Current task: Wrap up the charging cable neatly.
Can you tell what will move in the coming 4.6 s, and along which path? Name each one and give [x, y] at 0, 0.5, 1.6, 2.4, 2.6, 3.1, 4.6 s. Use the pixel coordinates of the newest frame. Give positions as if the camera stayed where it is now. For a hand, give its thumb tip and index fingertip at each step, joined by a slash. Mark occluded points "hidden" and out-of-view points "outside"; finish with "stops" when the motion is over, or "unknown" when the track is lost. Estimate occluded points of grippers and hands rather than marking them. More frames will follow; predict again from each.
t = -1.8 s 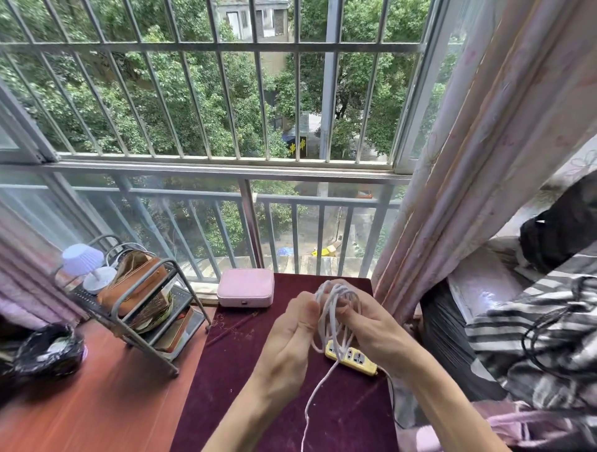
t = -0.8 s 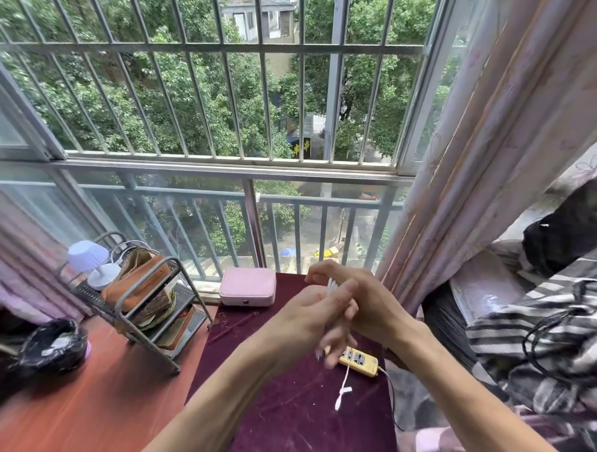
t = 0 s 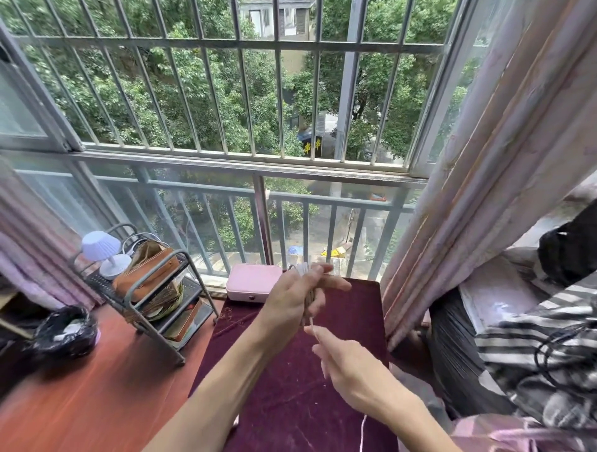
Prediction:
white charging cable: [306, 289] [330, 319] [310, 307] [335, 335] [339, 324] [302, 300] [355, 334]
left hand: [320, 266]/[341, 283] [350, 314]/[359, 347] [323, 282]/[333, 304] [327, 288]/[336, 336] [319, 283]/[324, 314] [289, 261]/[298, 270] [340, 275]/[327, 328]
right hand: [314, 347]/[301, 335] [342, 317]/[345, 316] [315, 355]/[327, 358] [348, 288]/[349, 285] [342, 296]/[322, 287] [327, 345]/[320, 341] [348, 304]/[350, 305]

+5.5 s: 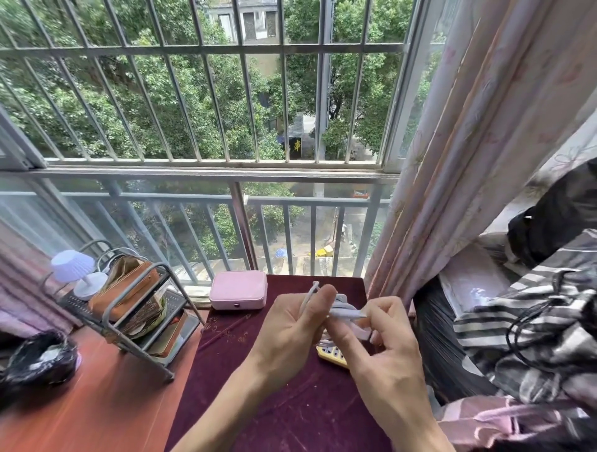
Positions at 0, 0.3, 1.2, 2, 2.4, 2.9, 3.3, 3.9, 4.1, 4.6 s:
white charging cable: [340, 319] [345, 343] [332, 351] [359, 356] [331, 387] [317, 361] [333, 354] [325, 339] [328, 338] [329, 327]
left hand: [324, 284]/[354, 322] [337, 309]/[341, 357] [331, 289]/[344, 337] [356, 341]/[332, 383] [338, 338]/[311, 384] [317, 296]/[306, 351] [324, 292]/[320, 343] [322, 277]/[345, 318] [328, 280]/[327, 317] [329, 291]/[322, 325]
right hand: [330, 324]/[349, 342] [327, 354]/[334, 272] [324, 324]/[335, 322] [332, 326]/[341, 308] [340, 358]/[314, 319] [321, 330]/[307, 283] [327, 291]/[326, 242] [326, 333]/[318, 317] [327, 331]/[316, 321] [325, 327]/[333, 279]

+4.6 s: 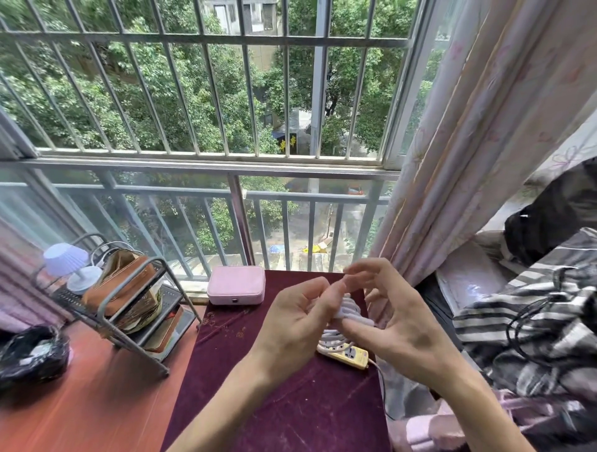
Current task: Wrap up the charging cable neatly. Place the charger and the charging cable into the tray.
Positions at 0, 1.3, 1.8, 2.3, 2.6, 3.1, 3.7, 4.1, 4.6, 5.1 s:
white charging cable: [341, 322] [346, 356] [353, 347] [340, 357] [340, 360] [326, 360] [326, 399] [296, 386] [297, 404] [313, 412]
left hand: [341, 286]/[334, 319] [346, 317]/[333, 348] [346, 320]/[328, 345] [350, 363]/[323, 357] [353, 371]/[321, 361] [313, 325]/[306, 354] [310, 323]/[312, 371] [271, 353]/[289, 382] [232, 419]/[214, 419] [229, 421]/[225, 425]
right hand: [336, 321]/[344, 273] [347, 341]/[338, 338] [335, 356]/[334, 331] [342, 351]/[329, 344] [337, 344]/[333, 349] [326, 327]/[323, 334] [324, 357]/[319, 344] [298, 365]/[292, 381] [306, 398]/[303, 417] [322, 404]/[318, 425]

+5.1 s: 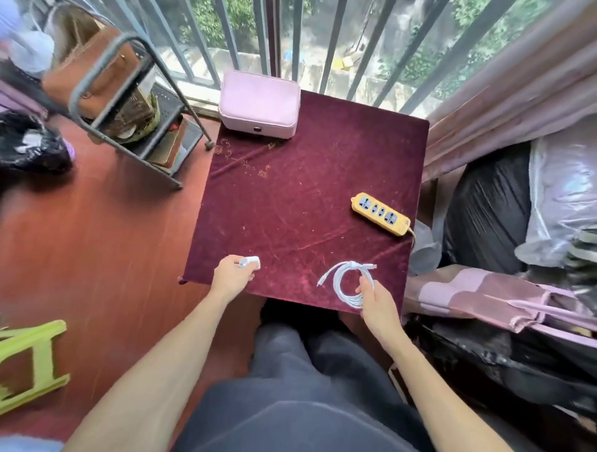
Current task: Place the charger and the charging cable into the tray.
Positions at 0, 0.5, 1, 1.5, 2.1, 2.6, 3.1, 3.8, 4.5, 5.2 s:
white charging cable: [352, 283] [344, 282] [174, 294] outside outside outside outside outside outside outside
white cube charger: [251, 263] [228, 316] [97, 390] outside outside outside outside outside outside outside
left hand: [255, 268]/[251, 269] [227, 318]/[236, 321] [91, 394]/[99, 391] outside outside outside outside outside outside outside
right hand: [364, 278]/[356, 296] [355, 272]/[357, 298] [188, 282]/[206, 304] [1, 273]/[25, 296] outside outside outside outside outside outside

